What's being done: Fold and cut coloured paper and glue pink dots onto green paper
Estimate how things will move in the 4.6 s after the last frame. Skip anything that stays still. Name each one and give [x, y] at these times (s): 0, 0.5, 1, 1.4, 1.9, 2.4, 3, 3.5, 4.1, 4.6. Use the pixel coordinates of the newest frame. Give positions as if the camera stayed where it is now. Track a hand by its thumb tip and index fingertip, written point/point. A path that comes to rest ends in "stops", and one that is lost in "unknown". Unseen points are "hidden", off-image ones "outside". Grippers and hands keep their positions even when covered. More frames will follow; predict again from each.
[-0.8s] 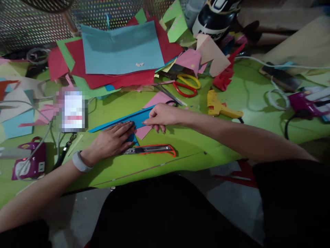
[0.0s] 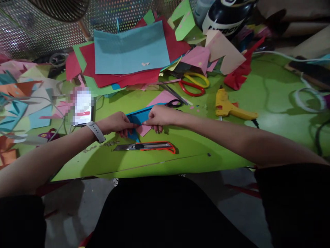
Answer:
folded bright blue paper: [137, 118] [132, 122] [132, 122] [133, 122] [130, 120] stops
left hand: [140, 128]/[129, 135] [124, 124]/[128, 116] [124, 132]/[130, 118] [124, 132]/[129, 118] [121, 130]/[129, 117] [125, 132]/[129, 118] [125, 131]/[129, 118] [120, 137]/[128, 130] [121, 134]/[132, 127] [120, 133]/[132, 127]
right hand: [141, 128]/[153, 128] [142, 127]/[152, 128] [139, 138]/[149, 138] [138, 132]/[140, 129] [130, 125]/[137, 129] [131, 126]/[132, 125] [132, 139]/[131, 129] [133, 136]/[131, 125] [140, 127]/[137, 125] [140, 128]/[136, 126]

